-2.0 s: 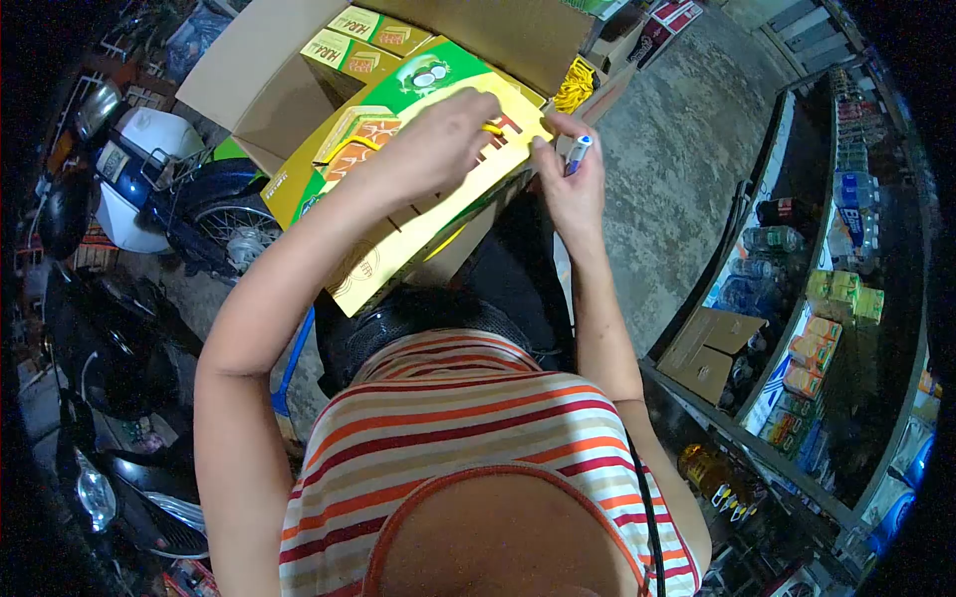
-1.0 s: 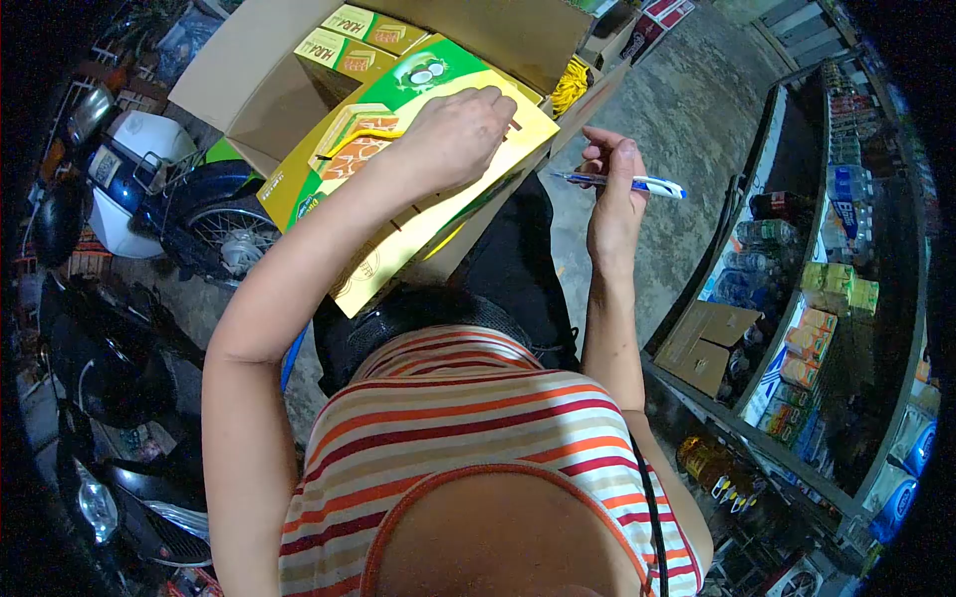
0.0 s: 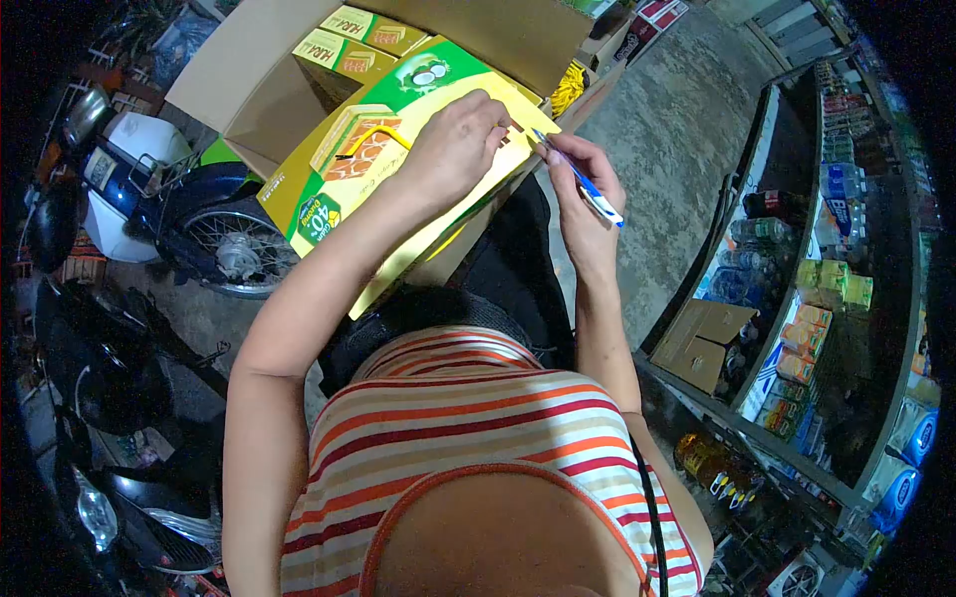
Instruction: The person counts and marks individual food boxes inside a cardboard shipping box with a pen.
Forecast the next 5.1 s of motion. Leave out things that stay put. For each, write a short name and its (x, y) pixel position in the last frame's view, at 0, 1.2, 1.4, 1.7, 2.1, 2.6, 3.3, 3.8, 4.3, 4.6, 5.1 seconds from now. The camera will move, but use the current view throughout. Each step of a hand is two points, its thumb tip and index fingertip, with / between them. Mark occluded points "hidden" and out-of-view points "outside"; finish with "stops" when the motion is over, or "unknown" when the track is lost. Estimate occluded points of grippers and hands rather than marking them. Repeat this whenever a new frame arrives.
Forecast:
blue and white pen: (578, 178) (521, 191) (521, 190) (522, 187) (544, 178) (549, 178) (538, 178) (536, 173) (535, 168) (533, 169) (547, 156)
yellow handle cord: (403, 142) (404, 147) (404, 146) (405, 146) (404, 146) (386, 131) (404, 149) stops
right hand: (553, 155)/(555, 144) (509, 168)/(513, 157) (509, 166)/(513, 155) (510, 164)/(514, 150) (524, 157)/(534, 140) (531, 157)/(540, 141) (517, 159)/(524, 146) (513, 157)/(519, 145) (511, 150)/(518, 142) (511, 155)/(520, 147) (515, 147)/(528, 142)

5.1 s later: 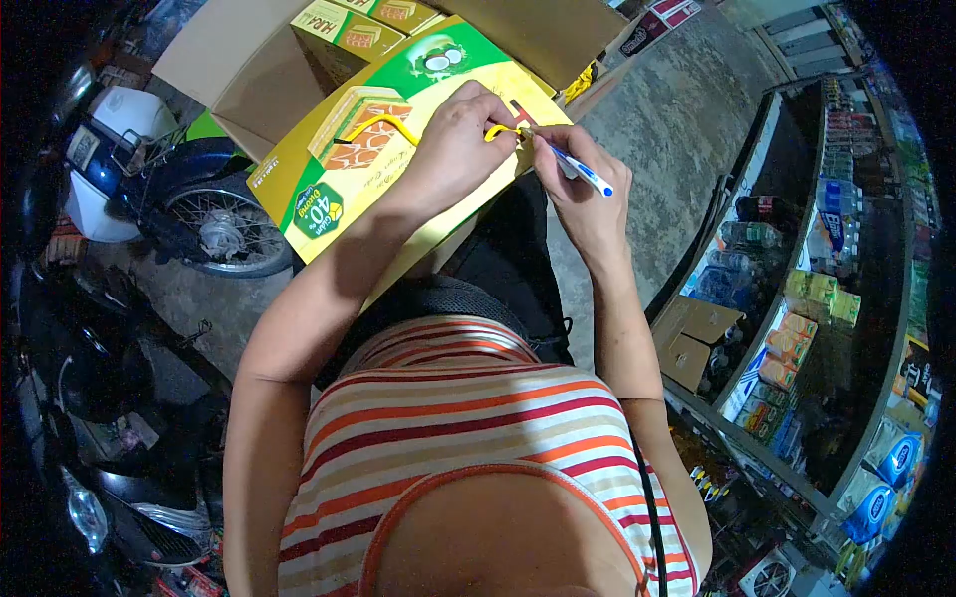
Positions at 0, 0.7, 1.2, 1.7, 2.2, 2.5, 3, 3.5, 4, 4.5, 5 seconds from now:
blue and white pen: (568, 160) (571, 151) (581, 157) (579, 156) (569, 155) (567, 116) (607, 129) (577, 145) (420, 196) (426, 273) (456, 198)
yellow handle cord: (414, 140) (410, 139) (412, 137) (407, 139) (407, 139) (442, 119) (423, 177) (393, 124) (381, 202) (360, 224) (368, 215)
left hand: (509, 135)/(502, 124) (506, 132)/(500, 123) (502, 121)/(496, 117) (500, 142)/(498, 131) (498, 142)/(498, 131) (412, 119)/(420, 101) (323, 232)/(323, 221) (271, 143)/(284, 137) (369, 192)/(380, 182) (347, 229)/(350, 183) (338, 232)/(353, 207)
right hand: (535, 146)/(549, 143) (540, 141)/(550, 134) (548, 141)/(555, 138) (545, 143)/(552, 140) (538, 143)/(546, 138) (526, 118)/(544, 121) (577, 105)/(565, 97) (546, 135)/(548, 120) (384, 221)/(368, 169) (390, 245)/(361, 207) (386, 208)/(386, 207)

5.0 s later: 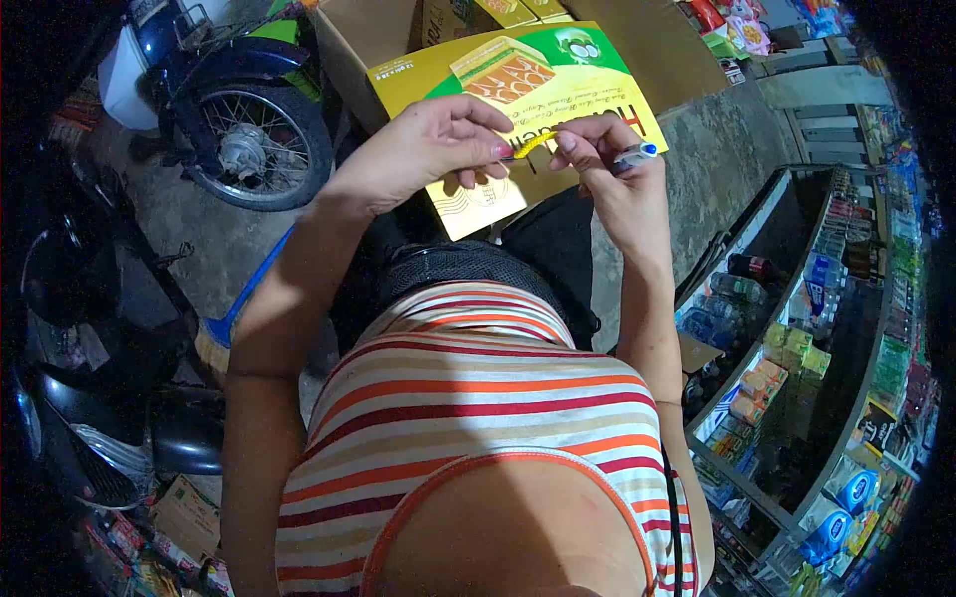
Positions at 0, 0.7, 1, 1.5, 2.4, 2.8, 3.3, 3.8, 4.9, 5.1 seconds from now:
blue and white pen: (630, 158) (584, 149) (571, 168) (524, 212) (483, 227) (506, 200) (616, 236) (554, 243) (554, 249) (546, 254)
yellow handle cord: (535, 142) (550, 154) (567, 129) (573, 143) (557, 147) (588, 155) (553, 182) (555, 179) (554, 169) (548, 166)
left hand: (502, 145)/(506, 133) (501, 152)/(507, 144) (489, 160)/(491, 148) (457, 160)/(459, 134) unknown
right hand: (563, 142)/(558, 142) (532, 162)/(527, 143) (535, 180)/(529, 163) (531, 208)/(520, 181) (495, 205)/(496, 189) (507, 201)/(503, 174) (610, 221)/(595, 197) (531, 221)/(545, 203) (524, 223)/(539, 213) (521, 224)/(534, 210)

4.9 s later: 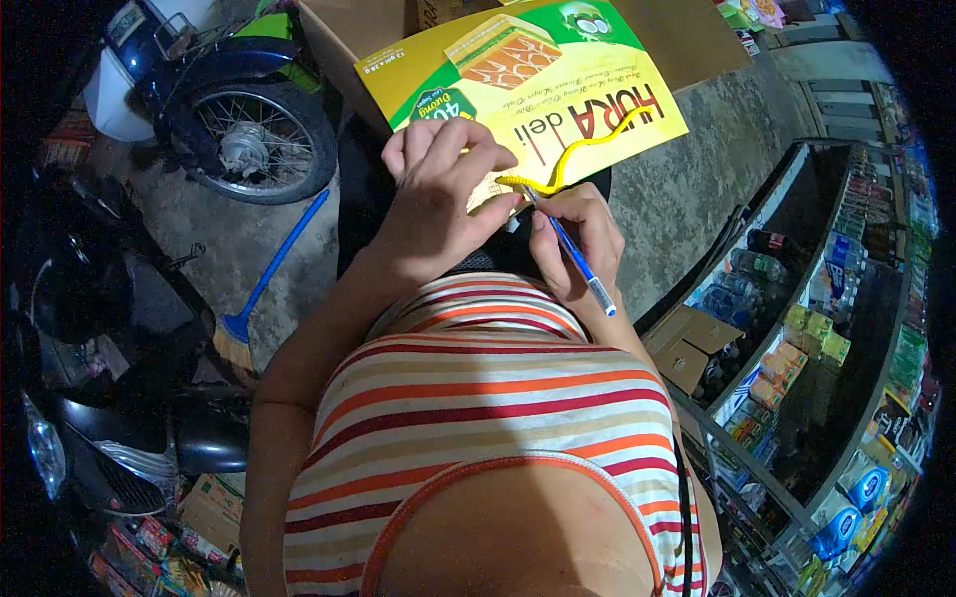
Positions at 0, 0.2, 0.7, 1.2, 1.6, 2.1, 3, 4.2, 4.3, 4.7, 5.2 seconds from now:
blue and white pen: (568, 248) (559, 254) (542, 259) (540, 255) (538, 250) (556, 239) (531, 253) (541, 248) (540, 247) (543, 239) (558, 229)
yellow handle cord: (565, 160) (558, 157) (564, 148) (561, 148) (562, 148) (562, 148) (559, 137) stops
left hand: (498, 188)/(500, 169) (491, 190)/(493, 174) (484, 197)/(490, 181) (485, 191)/(491, 174) (487, 190)/(492, 175) (489, 178)/(488, 168) (482, 175)/(484, 162) stops
right hand: (534, 220)/(550, 209) (531, 221)/(544, 207) (513, 226)/(524, 210) (512, 225)/(524, 211) (511, 223)/(526, 213) (527, 212)/(547, 201) (504, 226)/(519, 215) (510, 221)/(532, 216) (510, 220)/(531, 214) (507, 213)/(529, 206) (518, 206)/(536, 204)

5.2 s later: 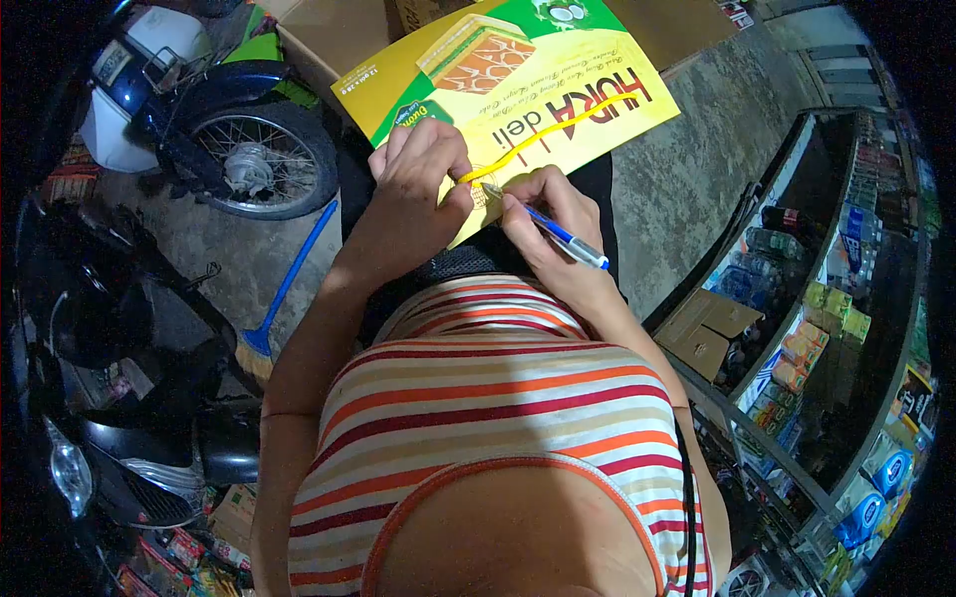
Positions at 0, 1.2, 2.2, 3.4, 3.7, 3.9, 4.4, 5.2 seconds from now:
blue and white pen: (547, 225) (712, 230) (683, 171) outside outside outside (622, 63) (660, 116)
yellow Hura Deli cake box: (503, 99) (557, 98) (526, 101) outside outside outside (329, 2) (345, 50)
yellow handle cord: (538, 136) (606, 144) (563, 128) (185, 18) (185, 18) (185, 18) hidden hidden
left hand: (456, 187)/(458, 169) (583, 175)/(594, 172) (506, 110)/(534, 62) unknown
right hand: (503, 206)/(522, 202) (710, 190)/(695, 170) (651, 131)/(677, 132) outside (356, 4)/outside outside (574, 30)/(607, 17) (632, 82)/(644, 74)

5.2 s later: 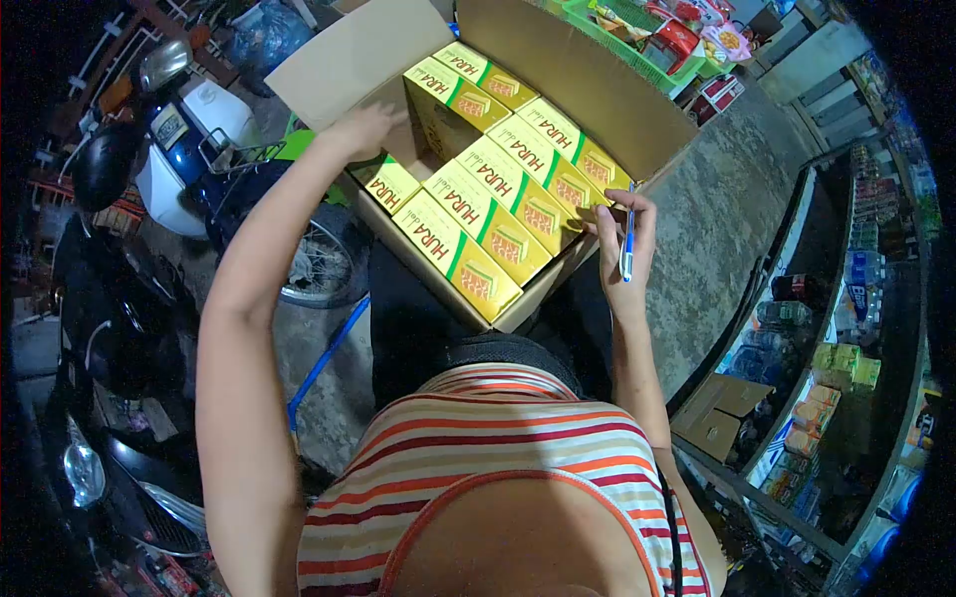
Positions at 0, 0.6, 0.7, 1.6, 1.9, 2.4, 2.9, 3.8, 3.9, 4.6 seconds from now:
blue and white pen: (629, 233) (662, 259) (672, 277) (738, 151) (751, 119) (751, 177) (604, 129) (675, 199) (666, 200) (638, 195)
yellow Hura Deli cake box: (376, 176) (368, 158) stops
yellow Hura Deli cake box: (457, 96) (460, 95) (459, 96) (433, 47) (362, 100) (488, 238) (487, 250) (495, 233) (494, 232) (486, 229)
yellow handle cord: hidden hidden hidden hidden (704, 132) (672, 166) (570, 187) (485, 241) stops
left hand: (362, 150)/(407, 115) (454, 103)/(480, 88) (456, 110)/(481, 90) (330, 1)/outside (188, 17)/outside (377, 222)/(394, 217) (434, 240)/(343, 180) (424, 265)/(425, 258) (418, 266)/(420, 260) (392, 249)/(349, 223)
right hand: (603, 207)/(615, 196) (644, 229)/(651, 225) (664, 242)/(663, 238) (640, 160)/(640, 160) (721, 109)/(717, 111) (704, 167)/(694, 165) (551, 166)/(536, 149) (658, 189)/(649, 187) (645, 191)/(640, 192) (606, 200)/(608, 209)

